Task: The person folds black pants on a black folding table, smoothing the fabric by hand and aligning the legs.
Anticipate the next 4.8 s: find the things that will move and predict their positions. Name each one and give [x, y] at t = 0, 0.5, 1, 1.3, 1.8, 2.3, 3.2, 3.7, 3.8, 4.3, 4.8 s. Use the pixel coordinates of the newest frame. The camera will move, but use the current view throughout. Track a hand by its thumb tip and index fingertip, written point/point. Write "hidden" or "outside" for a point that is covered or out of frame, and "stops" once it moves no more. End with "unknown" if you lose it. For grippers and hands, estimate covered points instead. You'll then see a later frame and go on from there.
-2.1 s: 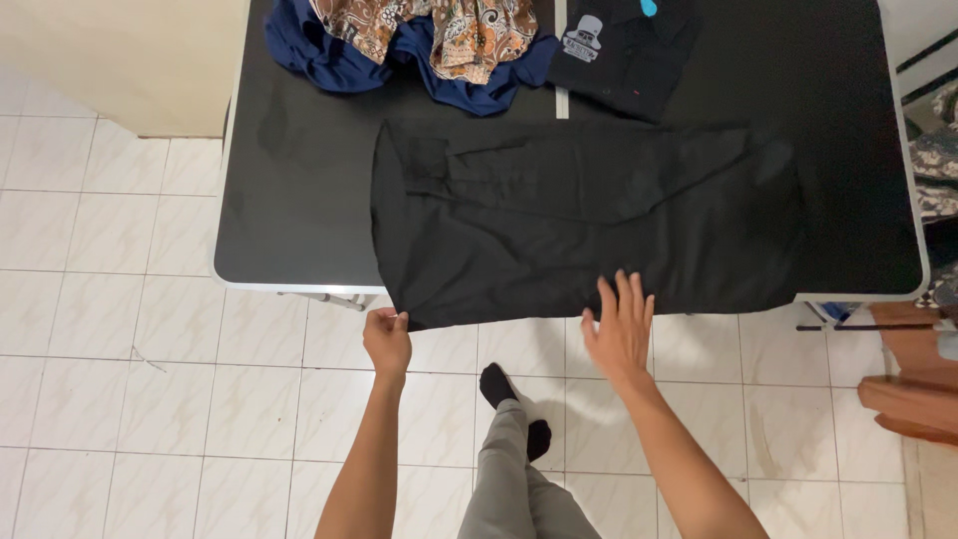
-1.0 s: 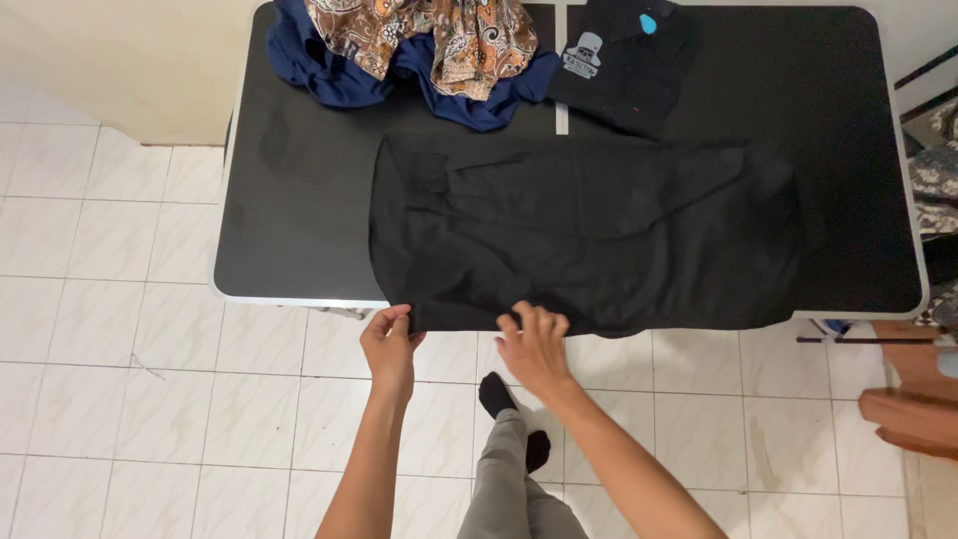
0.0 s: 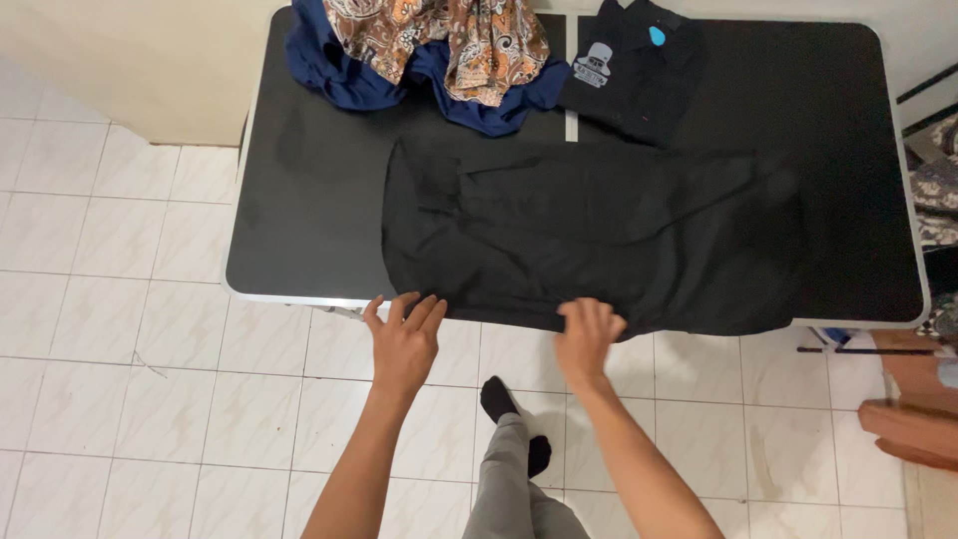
plain black long-sleeved garment: [599, 240] [599, 251] [598, 216] [594, 212] [588, 217] stops
left hand: [428, 317]/[438, 301] [419, 328]/[428, 320] [404, 255]/[403, 259] [402, 220]/[399, 225] [409, 237]/[398, 240] [403, 249]/[394, 253] [407, 282]/[392, 285] [409, 290]/[393, 282] [401, 293]/[395, 285] [416, 276]/[404, 256] [497, 269]/[476, 231]
right hand: [573, 325]/[560, 310] [665, 360]/[664, 338] [673, 244]/[672, 240] [642, 211]/[649, 216] [643, 227]/[657, 235] [634, 245]/[650, 253] [539, 258]/[539, 231] stops

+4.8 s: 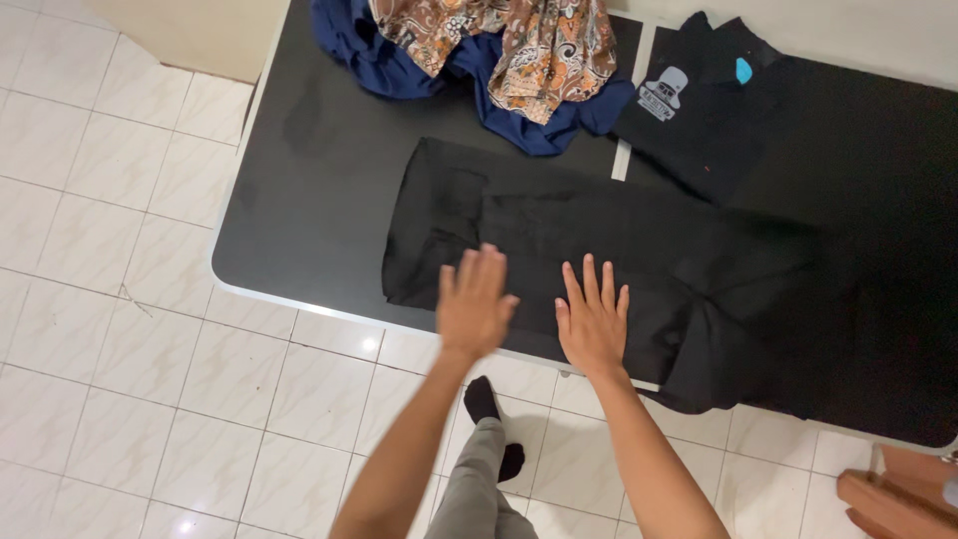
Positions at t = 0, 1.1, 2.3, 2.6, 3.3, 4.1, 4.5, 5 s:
plain black long-sleeved garment: [621, 269] [630, 276] [619, 271] [640, 292] [681, 324] [610, 266] [594, 268] [607, 268]
left hand: [511, 301]/[496, 255] [435, 242]/[423, 232] [689, 377]/[676, 376] [706, 359]/[689, 347] [816, 348]/[805, 328] [698, 267]/[697, 255] [679, 297]/[676, 278] [644, 311]/[647, 296]
right hand: [559, 302]/[567, 265] [598, 285]/[606, 268] [673, 414]/[674, 405] [700, 438]/[699, 422] [881, 370]/[854, 316] [804, 227]/[805, 202] [755, 357]/[765, 327] [758, 344]/[771, 331]

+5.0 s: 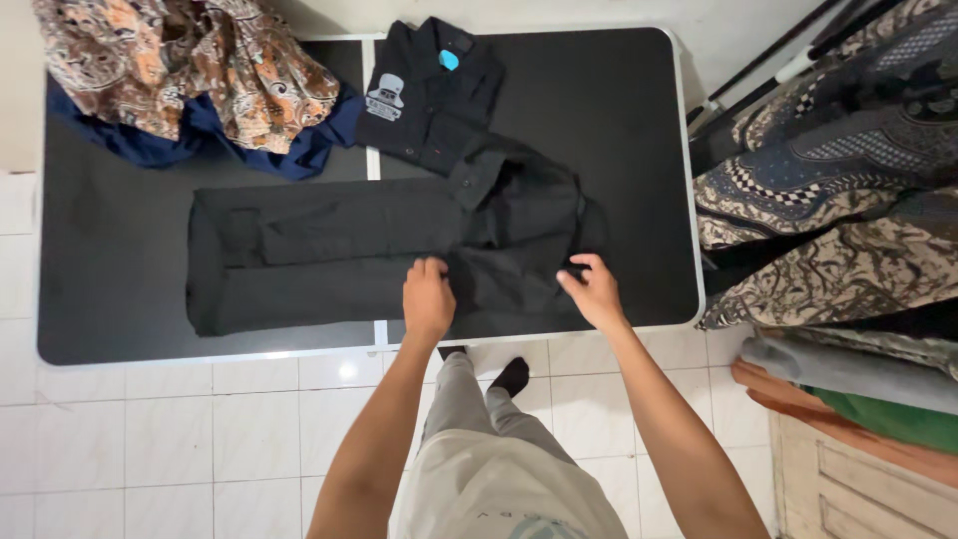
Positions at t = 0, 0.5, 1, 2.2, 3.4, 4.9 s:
plain black long-sleeved garment: [404, 253] [415, 255] [417, 254] [411, 255] [408, 249] [394, 270]
left hand: [446, 280]/[444, 267] [448, 318]/[448, 313] [478, 317]/[485, 298] [505, 302]/[510, 250] [478, 209]/[463, 182] [192, 273]/[194, 263]
right hand: [563, 278]/[574, 262] [588, 279]/[595, 254] [578, 293]/[587, 279] [569, 295]/[590, 279] [561, 230]/[573, 226] [432, 306]/[435, 300]

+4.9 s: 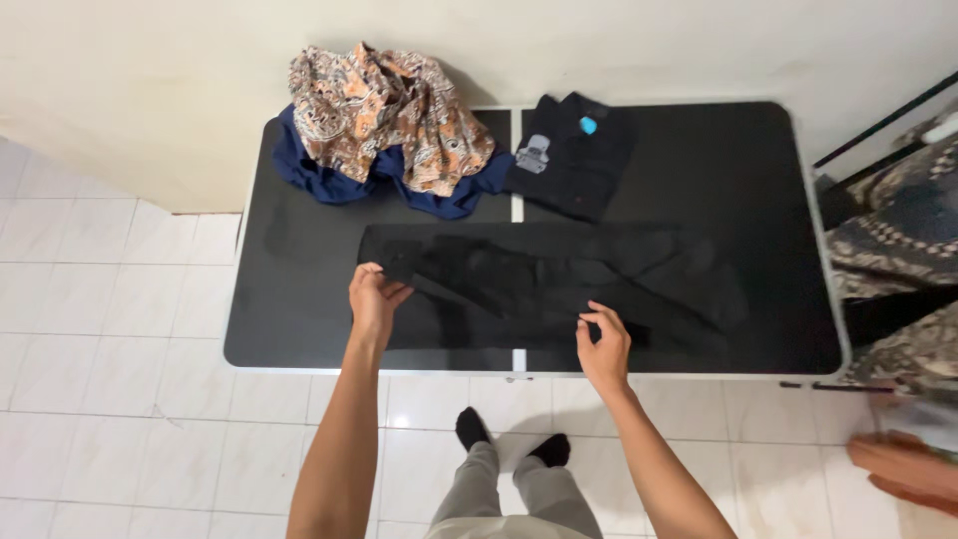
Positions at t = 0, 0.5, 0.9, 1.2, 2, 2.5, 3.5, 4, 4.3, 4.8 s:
plain black long-sleeved garment: [551, 286] [538, 282] [535, 281] [530, 273] [538, 277] [544, 271] [535, 271] [538, 268] [533, 275] [537, 282]
left hand: [377, 276]/[381, 267] [400, 293]/[391, 294] [398, 296]/[383, 296] [415, 300]/[390, 276] [612, 271]/[615, 263] [618, 287]/[613, 281] [653, 300]/[650, 291] [655, 299]/[652, 288] [622, 306]/[614, 274] [556, 300]/[539, 265]
right hand: [582, 322]/[585, 317] [579, 340]/[579, 330] [580, 344]/[583, 332] [603, 347]/[598, 324] [657, 293]/[661, 287] [687, 285]/[692, 288] [703, 327]/[712, 323] [691, 308]/[692, 295] [665, 311]/[665, 295] [567, 292]/[559, 268]

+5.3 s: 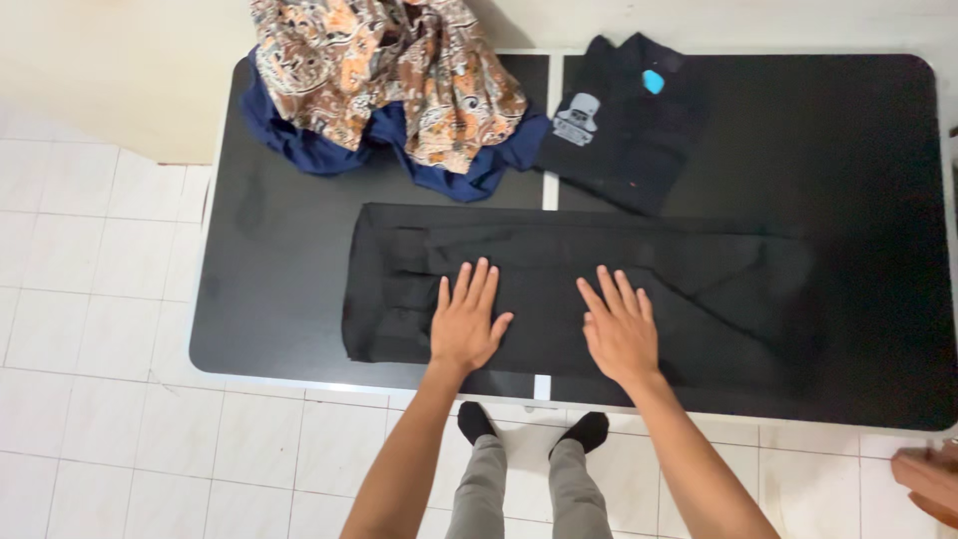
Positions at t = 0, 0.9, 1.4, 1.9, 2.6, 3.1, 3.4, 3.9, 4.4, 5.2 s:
plain black long-sleeved garment: [584, 295] [584, 295] [584, 295] [584, 295] [588, 295] [616, 307] [643, 312] [664, 304] [653, 307] [645, 306]
left hand: [509, 314]/[492, 268] [419, 285]/[394, 252] [480, 305]/[469, 262] [392, 285]/[360, 258] [417, 281]/[393, 273] [483, 287]/[463, 242] [548, 309]/[530, 263] [549, 310]/[548, 253] [562, 315]/[557, 269] [562, 316]/[551, 272]
right hand: [589, 316]/[582, 280] [501, 303]/[501, 267] [501, 303]/[501, 265] [502, 309]/[507, 269] [503, 308]/[508, 269] [516, 273]/[508, 264] [538, 264]/[532, 262] [588, 285]/[585, 274] [607, 287]/[603, 279] [615, 306]/[635, 290]

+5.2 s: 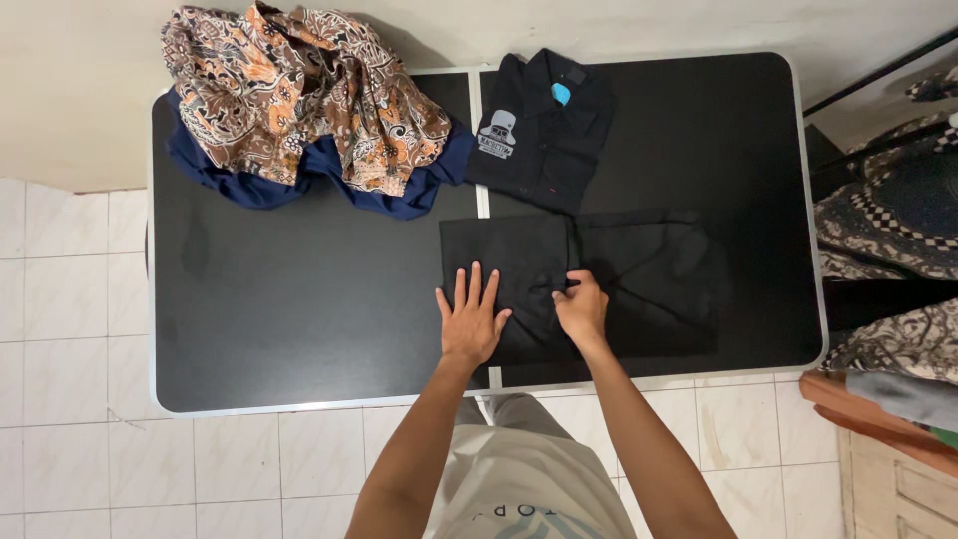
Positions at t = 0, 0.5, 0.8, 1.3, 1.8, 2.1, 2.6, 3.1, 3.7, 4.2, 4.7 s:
plain black long-sleeved garment: [581, 289] [577, 290] [577, 290] [579, 289] [579, 286] [580, 287] [570, 286] [570, 286] [497, 290] [474, 296] [514, 298]
left hand: [508, 310]/[494, 271] [526, 324]/[533, 300] [539, 338]/[541, 300] [519, 331]/[504, 286] [516, 341]/[508, 292] [511, 328]/[499, 287] [487, 302]/[466, 265] [448, 287]/[431, 289] [373, 293]/[357, 300] [356, 290]/[341, 294] [459, 283]/[453, 272]
right hand: [555, 293]/[571, 276] [553, 272]/[563, 271] [554, 280]/[563, 280] [558, 292]/[567, 288] [556, 313]/[572, 296] [572, 317]/[577, 292] [510, 297]/[517, 258] [509, 303]/[515, 264] [434, 307]/[440, 265] [409, 304]/[414, 271] [449, 264]/[445, 261]

